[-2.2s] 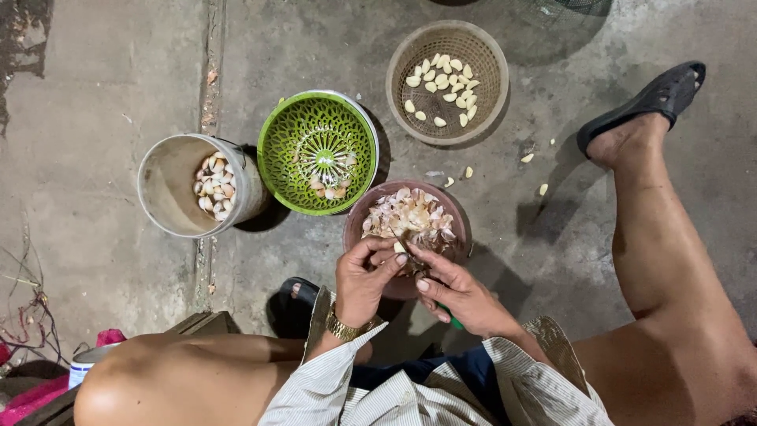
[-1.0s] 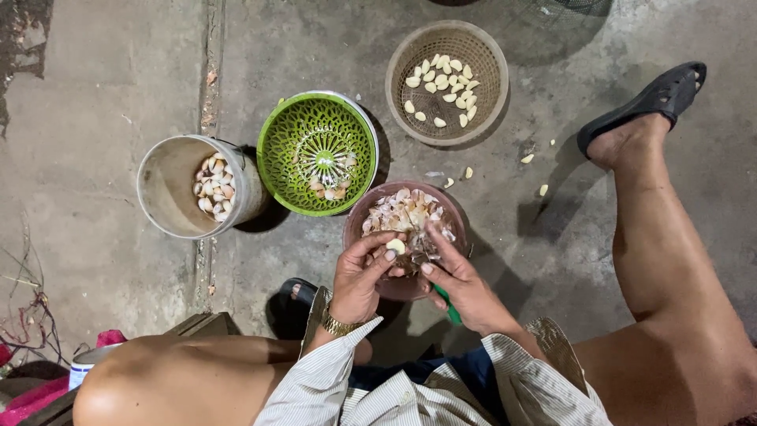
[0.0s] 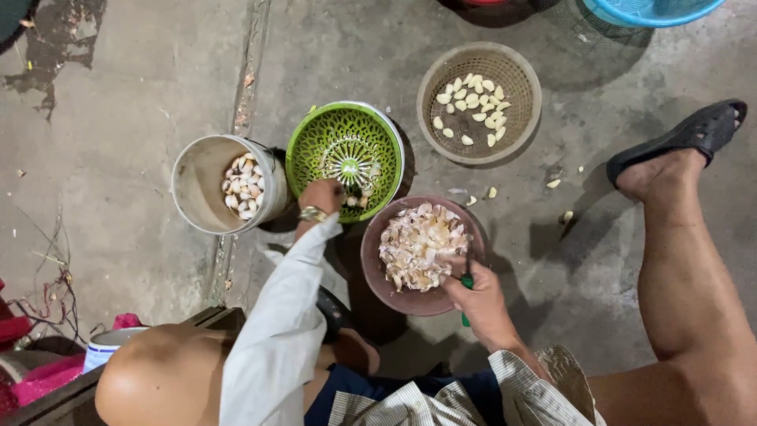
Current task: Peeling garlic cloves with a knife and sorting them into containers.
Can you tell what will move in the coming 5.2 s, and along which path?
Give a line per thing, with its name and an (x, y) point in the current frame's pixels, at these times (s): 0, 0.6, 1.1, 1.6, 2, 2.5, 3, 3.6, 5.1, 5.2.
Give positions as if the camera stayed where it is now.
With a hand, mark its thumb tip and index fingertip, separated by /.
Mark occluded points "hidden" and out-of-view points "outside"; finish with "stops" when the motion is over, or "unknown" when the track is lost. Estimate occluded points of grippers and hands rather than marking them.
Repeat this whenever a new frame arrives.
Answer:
green-handled knife: (466, 278) (442, 280) (453, 295) (443, 304) (438, 291) (442, 292) (445, 293) (447, 290) stops
garlic clove: hidden hidden (419, 254) (411, 261) (413, 265) (420, 273) (423, 276) (430, 278) (421, 262) (421, 261)
left hand: (342, 194)/(343, 189) (351, 193)/(347, 189) (420, 264)/(417, 245) (410, 265)/(408, 246) (414, 276)/(411, 257) (424, 281)/(420, 266) (426, 278)/(418, 278) (430, 282)/(427, 279) (421, 272)/(418, 255) (417, 270)/(415, 253)
right hand: (441, 279)/(441, 263) (438, 282)/(433, 249) (455, 289)/(445, 257) (445, 301)/(429, 274) (439, 304)/(429, 265) (445, 309)/(433, 266) (448, 312)/(435, 271) (442, 295)/(434, 265) (445, 285)/(438, 254) (445, 286)/(438, 254)

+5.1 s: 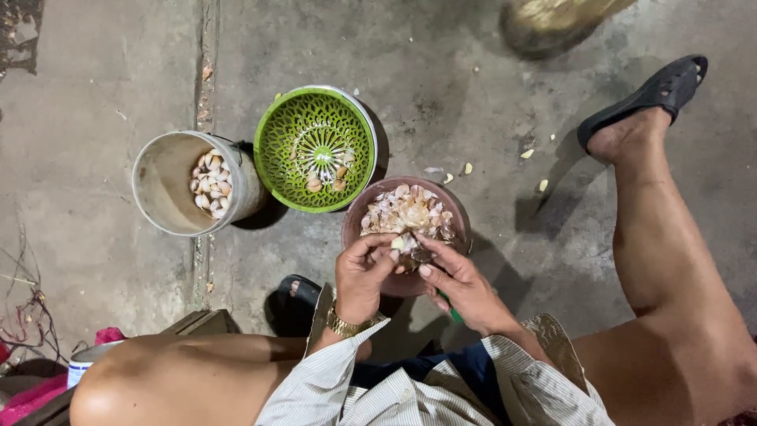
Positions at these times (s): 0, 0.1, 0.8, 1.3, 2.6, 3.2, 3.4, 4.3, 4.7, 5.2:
left hand: (399, 253)/(395, 237) (395, 252)/(392, 235) (393, 248)/(386, 234) (399, 254)/(389, 246) (397, 252)/(387, 235) (405, 257)/(395, 242) (409, 260)/(399, 246) (386, 248)/(390, 234) (384, 245)/(384, 230) (399, 259)/(391, 245)
right hand: (422, 264)/(413, 233) (422, 265)/(414, 233) (420, 279)/(413, 236) (418, 276)/(409, 244) (419, 287)/(410, 240) (419, 284)/(411, 241) (419, 279)/(412, 244) (430, 266)/(427, 236) (431, 275)/(423, 234) (423, 287)/(414, 244)

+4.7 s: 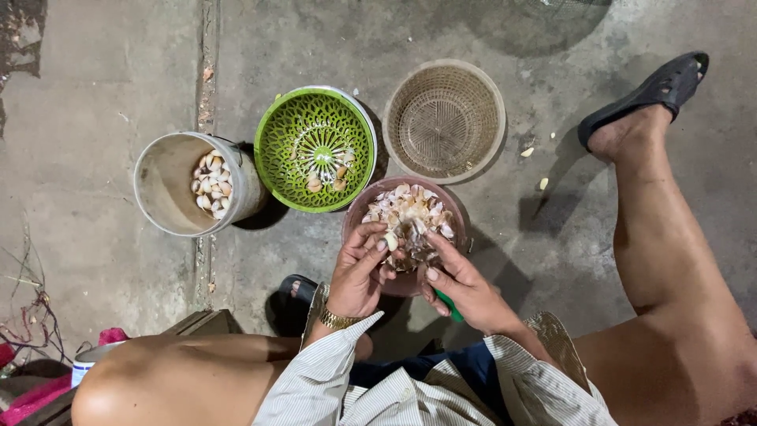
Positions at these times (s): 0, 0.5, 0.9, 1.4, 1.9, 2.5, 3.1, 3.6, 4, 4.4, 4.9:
green-handled knife: (433, 272) (418, 269) (438, 263) (463, 251) (427, 260) (418, 270) (418, 272) (420, 273) (432, 278) (430, 265) (460, 256)
garlic clove: (390, 241) (401, 249) (399, 248) (388, 244) (390, 243) (397, 246) (393, 245) (398, 248) (401, 252) (399, 227) (456, 119)
left hand: (383, 244)/(383, 229) (399, 258)/(391, 244) (398, 258)/(397, 237) (385, 252)/(386, 236) (390, 253)/(385, 238) (400, 257)/(387, 249) (394, 253)/(383, 248) (399, 259)/(387, 252) (405, 262)/(395, 254) (397, 225)/(395, 222) (444, 191)/(439, 183)
right hand: (430, 273)/(422, 233) (422, 286)/(413, 243) (437, 264)/(429, 236) (437, 249)/(443, 264) (428, 258)/(414, 236) (423, 285)/(411, 247) (423, 288)/(413, 245) (424, 287)/(411, 252) (428, 278)/(416, 247) (426, 256)/(422, 236) (473, 230)/(444, 238)

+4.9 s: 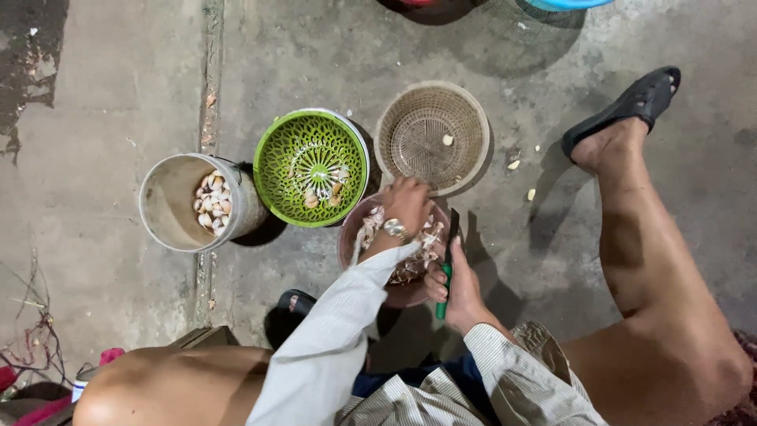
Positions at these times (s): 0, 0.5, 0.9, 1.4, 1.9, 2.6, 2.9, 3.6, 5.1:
green-handled knife: (447, 265) (452, 260) (440, 262) (431, 272) (406, 269) (413, 268) (412, 283) (393, 280) (406, 298)
beige plastic basket: (432, 138) (419, 120) stops
garlic clove: (311, 200) (311, 200) (311, 200) (311, 200) (319, 203) (330, 208) (362, 257) (367, 267) (375, 271)
left hand: (433, 204)/(428, 197) (418, 173)/(416, 160) (408, 242)/(410, 236) (361, 226)/(362, 222) (306, 208)/(308, 203) (337, 206)/(332, 198) (370, 256)/(365, 250) (377, 273)/(371, 265) (383, 280)/(370, 266)
right hand: (459, 239)/(432, 248) (466, 235)/(436, 243) (450, 236)/(418, 252) (409, 271)/(411, 260) (389, 277)/(401, 254) (401, 275)/(398, 248) (407, 280)/(399, 254) (398, 300)/(384, 258) (399, 304)/(385, 268)

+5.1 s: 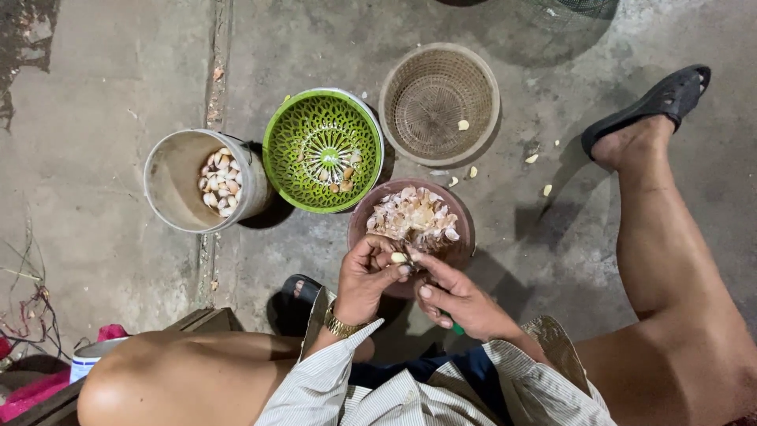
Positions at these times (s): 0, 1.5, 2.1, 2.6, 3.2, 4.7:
green-handled knife: (429, 285) (436, 279) (428, 278) (447, 261) (467, 246) (431, 269)
garlic clove: (399, 257) (398, 247) (402, 242) (406, 243) (447, 138) (447, 138)
garlic clove: (334, 188) (334, 188) (334, 188) (334, 188) hidden (400, 242)
left hand: (405, 265)/(390, 251) (396, 251)/(392, 236) (397, 249)/(388, 242) (398, 249)/(395, 231) (334, 166)/(330, 163) (401, 251)/(401, 236)
right hand: (422, 291)/(408, 254) (428, 271)/(418, 242) (424, 280)/(414, 246) (447, 259)/(446, 228) (444, 241)/(443, 246) (429, 267)/(419, 232)

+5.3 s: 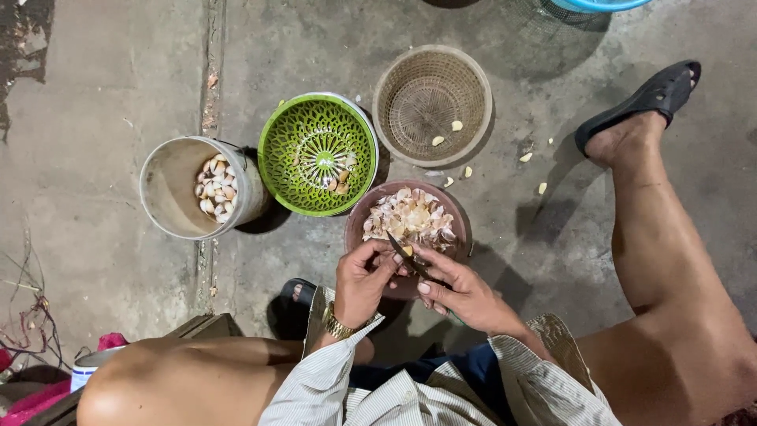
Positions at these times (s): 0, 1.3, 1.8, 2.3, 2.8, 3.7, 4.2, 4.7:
green-handled knife: (420, 271) (429, 273) (430, 274) (428, 278) (429, 277) (433, 271) (443, 257) (463, 246)
garlic clove: (403, 252) (409, 257) (397, 244) (403, 250) (405, 250) (405, 244) (397, 230) (424, 102)
left hand: (397, 257)/(398, 250) (407, 262)/(404, 266) (399, 252)/(399, 234) (405, 261)/(397, 243) (407, 259)/(397, 244) (397, 250)/(395, 236) (396, 232)/(394, 222) (345, 174)/(341, 169)
right hand: (425, 287)/(414, 248) (426, 275)/(416, 251) (428, 280)/(421, 256) (425, 288)/(412, 247) (426, 285)/(415, 248) (426, 270)/(418, 234) (440, 245)/(434, 226) (436, 243)/(438, 247)

